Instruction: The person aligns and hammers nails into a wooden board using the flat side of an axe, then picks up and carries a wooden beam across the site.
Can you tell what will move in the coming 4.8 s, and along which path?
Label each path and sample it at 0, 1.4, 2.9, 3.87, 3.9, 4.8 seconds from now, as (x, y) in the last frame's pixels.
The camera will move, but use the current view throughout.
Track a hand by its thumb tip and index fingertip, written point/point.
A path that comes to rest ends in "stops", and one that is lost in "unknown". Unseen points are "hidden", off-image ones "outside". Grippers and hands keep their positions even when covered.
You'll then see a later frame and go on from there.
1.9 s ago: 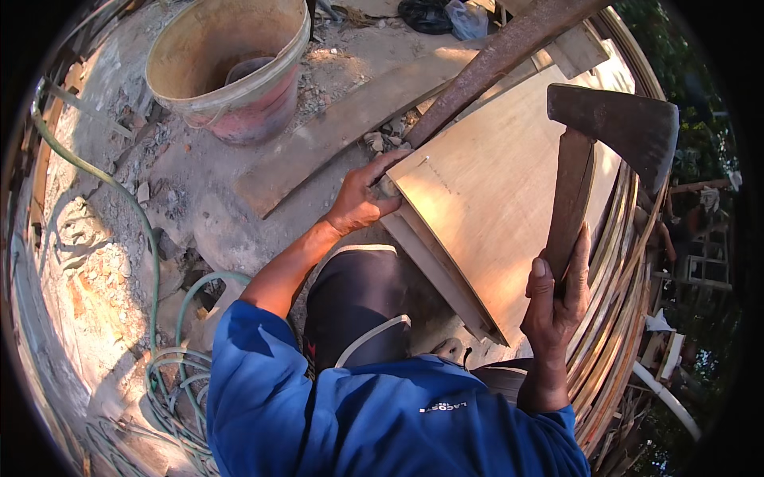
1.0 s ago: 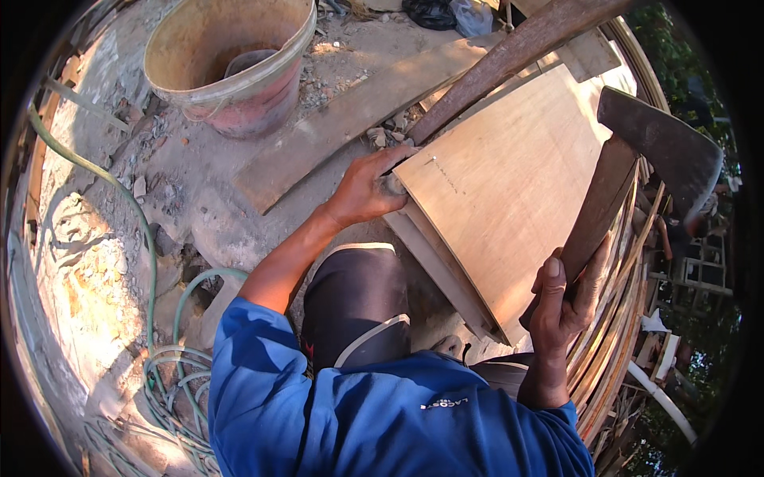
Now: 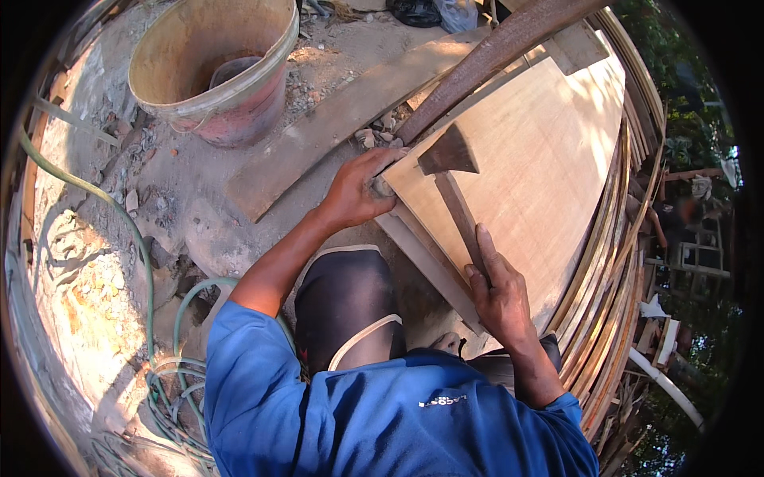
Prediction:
axe with wooden handle: (456, 200) (489, 181) (422, 108) (529, 212) (530, 218) (527, 231)
left hand: (393, 199)/(404, 153) (388, 205)/(389, 153) (415, 197)/(406, 195) (423, 207)/(434, 159) (437, 219)/(458, 171) (413, 140)/(356, 151)
right hand: (475, 272)/(485, 226) (499, 256)/(516, 210) (486, 113)/(456, 93) (523, 263)/(526, 235) (525, 263)/(527, 237) (514, 274)/(521, 238)

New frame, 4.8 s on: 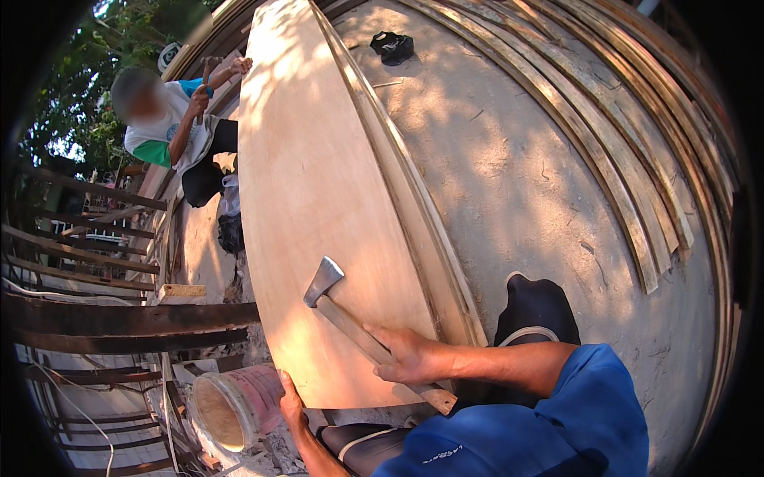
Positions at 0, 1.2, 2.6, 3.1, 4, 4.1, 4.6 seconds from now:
axe with wooden handle: (352, 329) (359, 332) (621, 443) (661, 416) (718, 235) (703, 192) (599, 38)
left hand: (283, 373)/(299, 382) (299, 385)/(311, 389) outside outside (412, 281)/(410, 282) (387, 228)/(388, 233) (389, 102)/(382, 129)
right hand: (378, 370)/(369, 322) (402, 377)/(395, 331) outside (644, 463)/(642, 465) unknown

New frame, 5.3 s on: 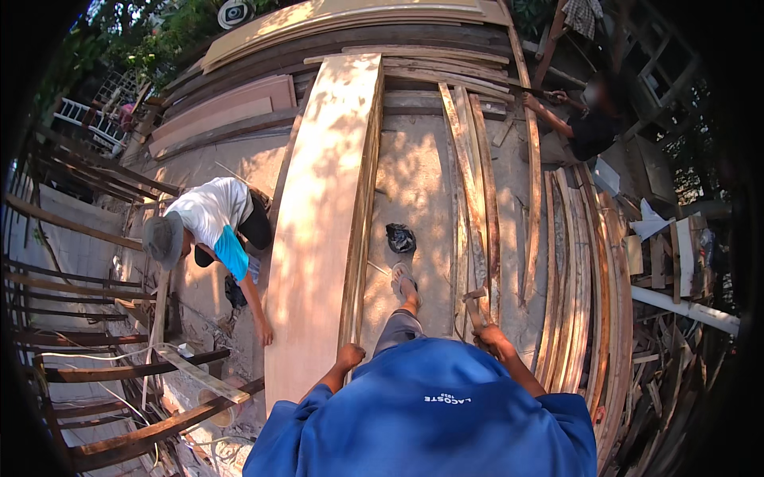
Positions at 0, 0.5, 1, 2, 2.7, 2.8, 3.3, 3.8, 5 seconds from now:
axe with wooden handle: (475, 314) (464, 275) (457, 275) (461, 267) (455, 266) (455, 266) (426, 199) (437, 232) (442, 218)
handful of metal nails: hidden hidden hidden hidden (395, 241) (394, 237) (365, 190) (320, 201) (321, 198)
left hand: (366, 355)/(364, 356) (387, 253)/(385, 255) (403, 247)/(400, 246) (404, 252)/(403, 252) (397, 250)/(398, 250) (395, 246)/(397, 247) (370, 206)/(373, 204) (320, 209)/(321, 210) (310, 225)/(310, 224)
right hand: (471, 330)/(472, 333) (460, 291)/(462, 293) (457, 289)/(459, 292) (463, 275)/(465, 277) (458, 277)/(459, 279) (458, 277)/(459, 279) (431, 224)/(435, 221) (446, 252)/(449, 250) (444, 237)/(453, 239)

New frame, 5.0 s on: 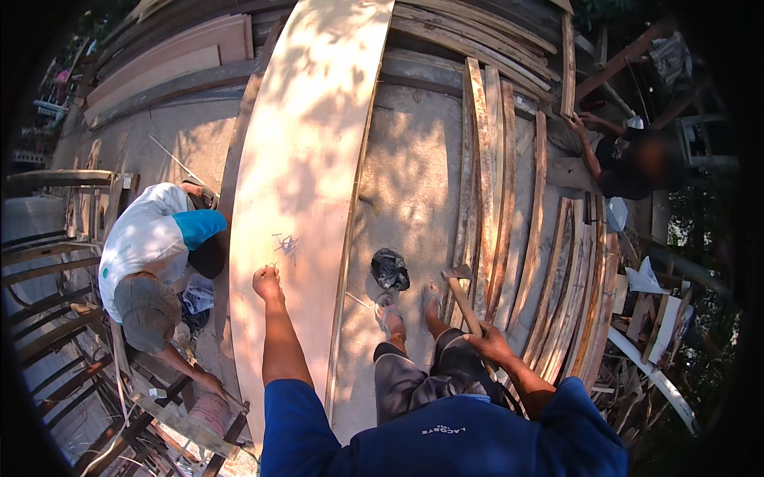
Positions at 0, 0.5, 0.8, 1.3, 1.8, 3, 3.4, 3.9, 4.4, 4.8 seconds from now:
axe with wooden handle: (462, 301) (468, 243) (477, 175) (513, 97) (481, 67) (400, 40) (402, 32) (404, 44) (412, 27) (400, 42)
single metal nail: hidden hidden hidden hidden (381, 60) (380, 30) (381, 30) hidden hidden hidden
left hand: (272, 269)/(271, 267) (302, 270)/(303, 266) (360, 205)/(369, 199) (409, 126)/(410, 125) (379, 65)/(376, 67) (382, 35)/(380, 32) (346, 68)/(334, 61) (330, 97)/(317, 90) (407, 151)/(402, 154) (475, 233)/(462, 227)
right hand: (465, 337)/(471, 330) (475, 286)/(474, 278) (494, 218)/(492, 215) (526, 137)/(525, 137) (489, 94)/(492, 102) (417, 58)/(421, 50) (418, 52)/(422, 46) (425, 63)/(428, 59) (419, 53)/(425, 49) (424, 63)/(428, 58)

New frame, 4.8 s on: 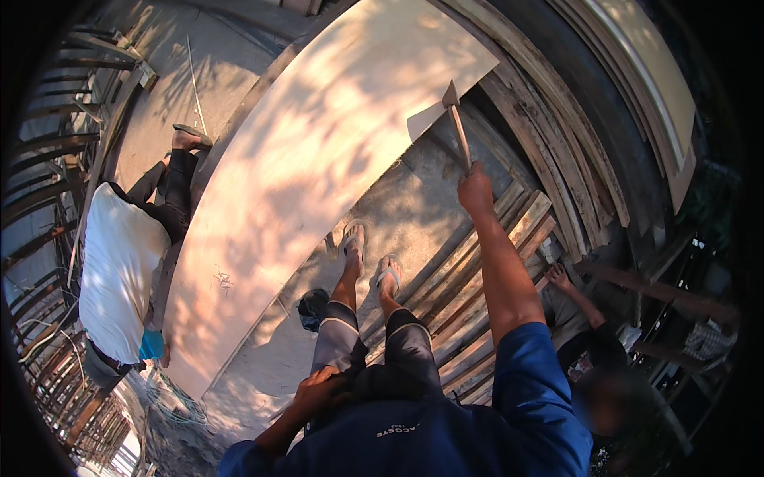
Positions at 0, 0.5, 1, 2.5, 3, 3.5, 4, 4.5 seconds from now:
axe with wooden handle: (458, 125) (435, 256) (376, 366) (343, 231) (377, 250) (353, 265) (344, 264) (340, 251)
single metal nail: hidden hidden hidden (268, 252) (320, 194) (319, 193) (318, 194) (319, 204)
left hand: (348, 395)/(347, 381) (329, 445)/(326, 442) (332, 450)/(338, 450) (266, 254)/(264, 244) (323, 198)/(322, 188) (323, 199)/(316, 183) (322, 200)/(313, 184) (324, 208)/(313, 194)
right hand: (463, 173)/(474, 168) (437, 312)/(444, 302) (414, 402)/(407, 389) (364, 264)/(366, 238) (373, 278)/(384, 257) (365, 285)/(372, 264) (363, 280)/(364, 265) (363, 270)/(360, 252)

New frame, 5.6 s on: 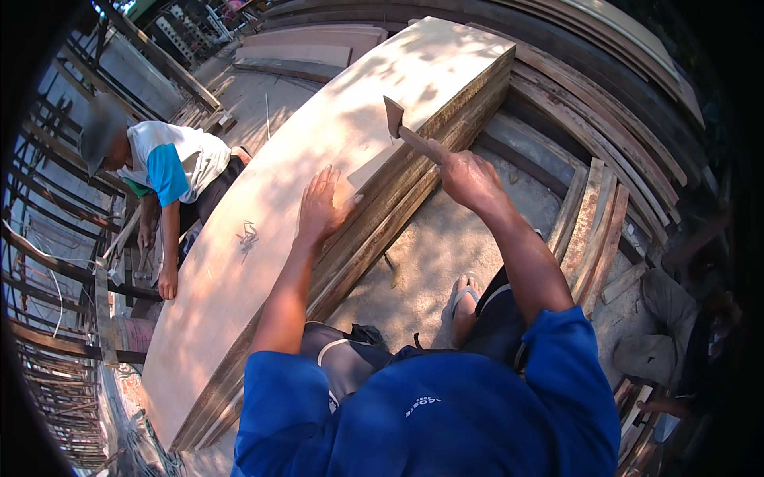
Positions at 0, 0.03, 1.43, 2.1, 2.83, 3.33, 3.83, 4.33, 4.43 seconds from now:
axe with wooden handle: (415, 141) (417, 138) (418, 81) (404, 151) (438, 106) (403, 132) (299, 262) (244, 280) (228, 283)
single metal nail: hidden hidden hidden hidden hidden (241, 277) (248, 296) (258, 291) (258, 290)
left hand: (355, 197)/(339, 166) (350, 205)/(335, 173) (348, 214)/(336, 188) (256, 228)/(257, 213) (249, 243)/(248, 244) (241, 276)/(243, 275) (247, 299)/(245, 292) (256, 297)/(257, 292) (256, 296)/(256, 291)
right hand: (447, 160)/(435, 135) (448, 158)/(436, 131) (431, 136)/(436, 96) (431, 173)/(423, 144) (446, 134)/(452, 109) (419, 162)/(419, 131) (335, 283)/(320, 255) (285, 302)/(265, 272) (270, 305)/(249, 276)

